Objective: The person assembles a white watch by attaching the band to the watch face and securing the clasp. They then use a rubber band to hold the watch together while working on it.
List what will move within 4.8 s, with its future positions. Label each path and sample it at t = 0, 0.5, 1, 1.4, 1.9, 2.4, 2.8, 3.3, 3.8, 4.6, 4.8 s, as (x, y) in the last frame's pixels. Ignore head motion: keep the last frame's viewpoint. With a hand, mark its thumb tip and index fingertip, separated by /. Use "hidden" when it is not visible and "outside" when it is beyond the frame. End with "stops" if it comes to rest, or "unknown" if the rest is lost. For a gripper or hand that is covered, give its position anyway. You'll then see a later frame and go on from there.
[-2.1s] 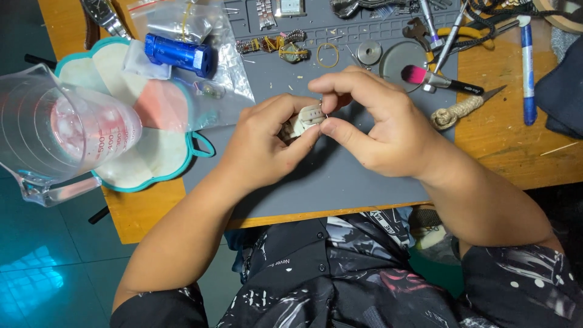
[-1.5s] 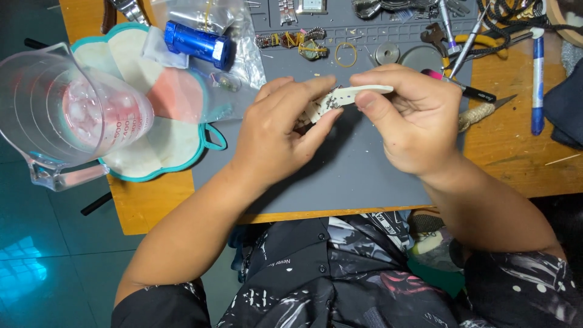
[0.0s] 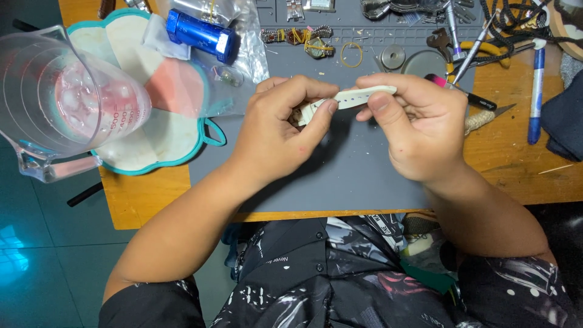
white strap watch: (337, 101) (326, 109) (334, 112) (342, 122) (334, 119) (341, 110) (337, 114) (332, 124) (341, 120) (329, 128) (333, 120)
left hand: (332, 105)/(334, 100) (325, 100)/(335, 87) (317, 94)/(343, 85) (337, 120)/(337, 87) (349, 142)/(349, 85) (349, 127)/(350, 104) (340, 123)/(344, 120) (312, 88)/(346, 115) (353, 131)/(353, 124) (345, 126)/(335, 135) (338, 122)/(333, 129)
right hand: (373, 93)/(362, 82) (343, 123)/(341, 99) (362, 123)/(352, 112) (338, 148)/(347, 88) (352, 130)/(353, 103) (365, 121)/(366, 95) (360, 125)/(358, 96) (352, 112)/(343, 102) (362, 108)/(354, 97) (360, 112)/(349, 112) (356, 131)/(346, 100)

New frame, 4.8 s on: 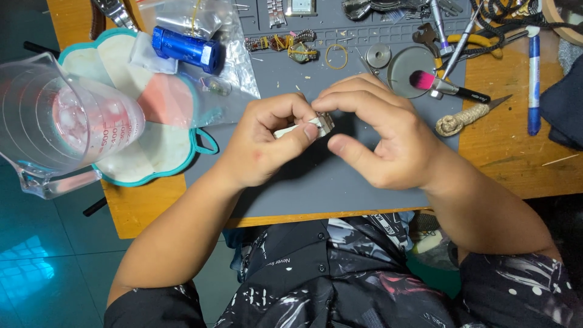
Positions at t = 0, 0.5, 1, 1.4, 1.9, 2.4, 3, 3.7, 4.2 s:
white strap watch: (310, 127) (311, 133) (315, 127) (316, 128) (317, 111) (310, 115) (312, 111) (314, 108) (306, 108)
left hand: (315, 128)/(312, 135) (316, 136)/(307, 143) (307, 143)/(321, 126) (313, 132)/(321, 109) (321, 125)/(320, 101) (321, 128)/(320, 104) (318, 125)/(316, 96) (317, 124)/(307, 86) (316, 116)/(310, 101)
right hand: (330, 136)/(319, 106) (324, 143)/(320, 118) (338, 140)/(334, 109) (322, 137)/(316, 116) (338, 114)/(338, 92) (341, 104)/(327, 103) (344, 101)/(329, 103) (344, 98)/(330, 100) (333, 104)/(318, 100)

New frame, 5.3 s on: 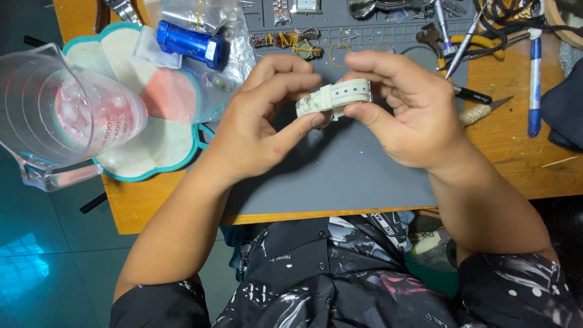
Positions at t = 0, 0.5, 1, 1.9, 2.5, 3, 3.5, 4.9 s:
white strap watch: (332, 99) (334, 101) (326, 146) (339, 102) (327, 101) (327, 97) (329, 103) (340, 130)
left hand: (319, 117)/(320, 81) (319, 111)/(325, 92) (322, 133)/(330, 148) (319, 105)/(315, 123) (318, 116)/(311, 100) (325, 119)/(311, 70) (321, 116)/(322, 93) (329, 141)/(331, 128)
right hand: (347, 110)/(353, 59) (345, 103)/(353, 88) (332, 140)/(337, 124) (344, 107)/(348, 67) (334, 113)/(335, 80) (337, 104)/(339, 80) (337, 114)/(336, 88) (350, 311)/(306, 287)

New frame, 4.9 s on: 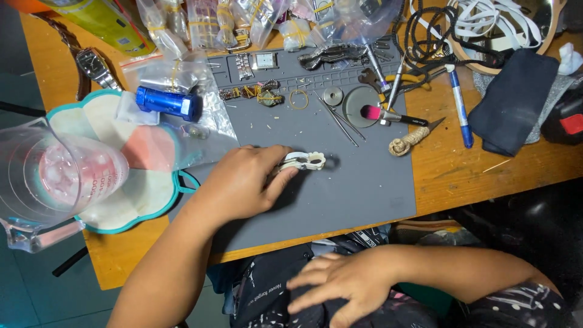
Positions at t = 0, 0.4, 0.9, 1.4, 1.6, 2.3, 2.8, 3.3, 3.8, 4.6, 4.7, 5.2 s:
white strap watch: (302, 161) (298, 156) (303, 182) (304, 176) (305, 173) (287, 136) (284, 132) (284, 134) (288, 137) (274, 124) (273, 125) (275, 120)
yellow rubber band: (299, 99) (299, 99) (299, 99) hidden hidden hidden (313, 127) (322, 123) (284, 140) (283, 146) stops
left hand: (294, 172)/(295, 161) (287, 166)/(275, 162) (293, 188)/(277, 185) (291, 185)/(279, 183) (288, 183)/(286, 173) (279, 147)/(290, 142) (275, 143)/(286, 141) (276, 145)/(289, 147) (282, 146)/(283, 140) (267, 134)/(277, 132) (268, 135)/(276, 134) (265, 131)/(276, 138)
right hand: (333, 326)/(291, 312) (359, 246)/(330, 222) (296, 97)/(294, 83) (296, 95)/(295, 95) (294, 94)/(298, 93) (298, 127)/(294, 108) (329, 110)/(325, 98) (327, 126)/(329, 51) (287, 167)/(275, 143) (297, 151)/(297, 154) (297, 146)/(296, 142) (280, 184)/(280, 172)

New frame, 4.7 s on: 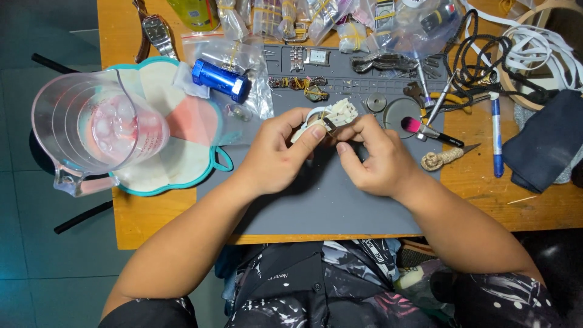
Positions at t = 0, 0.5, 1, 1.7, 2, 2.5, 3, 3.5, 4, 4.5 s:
white strap watch: (327, 118) (330, 114) (341, 166) (328, 144) (328, 170) (325, 163) (325, 169) (321, 145) (312, 160) (322, 159)
yellow rubber band: (331, 141) (329, 145) (331, 147) (332, 160) (330, 187) (344, 167) (360, 170) (325, 164) (331, 180) (356, 153)
left hand: (321, 126)/(327, 127) (319, 122)/(326, 131) (329, 170)/(336, 167) (315, 147)/(328, 154) (316, 168)/(331, 175) (313, 164)/(328, 169) (314, 168)/(327, 173) (310, 147)/(327, 151) (302, 160)/(318, 167) (307, 159)/(326, 160)
right hand: (343, 143)/(345, 139) (322, 176)/(323, 165) (328, 188)/(329, 148) (370, 178)/(368, 173) (349, 243)/(365, 210) (398, 160)/(379, 172) (469, 167)/(350, 153) (331, 196)/(353, 181) (346, 202)/(369, 196) (484, 154)/(377, 109)

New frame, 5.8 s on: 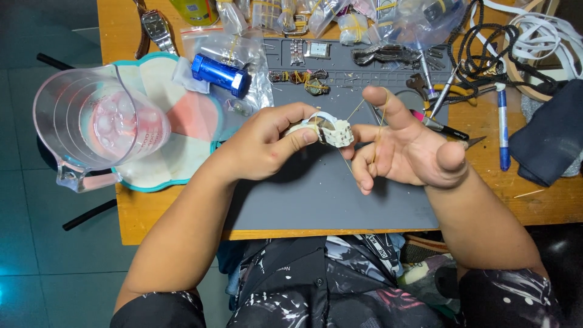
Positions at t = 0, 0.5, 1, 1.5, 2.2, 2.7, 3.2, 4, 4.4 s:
white strap watch: (326, 130) (330, 124) (330, 116) (331, 112) (339, 176) (332, 157) (336, 191) (336, 177) (336, 176)
yellow rubber band: (361, 133) (358, 131) (354, 120) (342, 127) (336, 173) (323, 160) (331, 189) (346, 176) (351, 169)
left hand: (314, 134)/(324, 130) (320, 128)/(332, 118) (319, 123)/(324, 104) (320, 121)/(321, 107) (330, 177)/(328, 175) (324, 163)/(319, 162) (328, 194)/(323, 189) (334, 183)/(345, 161) (333, 180)/(343, 168)
right hand: (462, 149)/(367, 91) (451, 138)/(360, 86) (454, 120)/(365, 77) (450, 131)/(350, 91) (362, 179)/(340, 166) (339, 120)/(316, 123) (331, 174)/(375, 174) (367, 277)/(349, 207) (366, 272)/(352, 201)

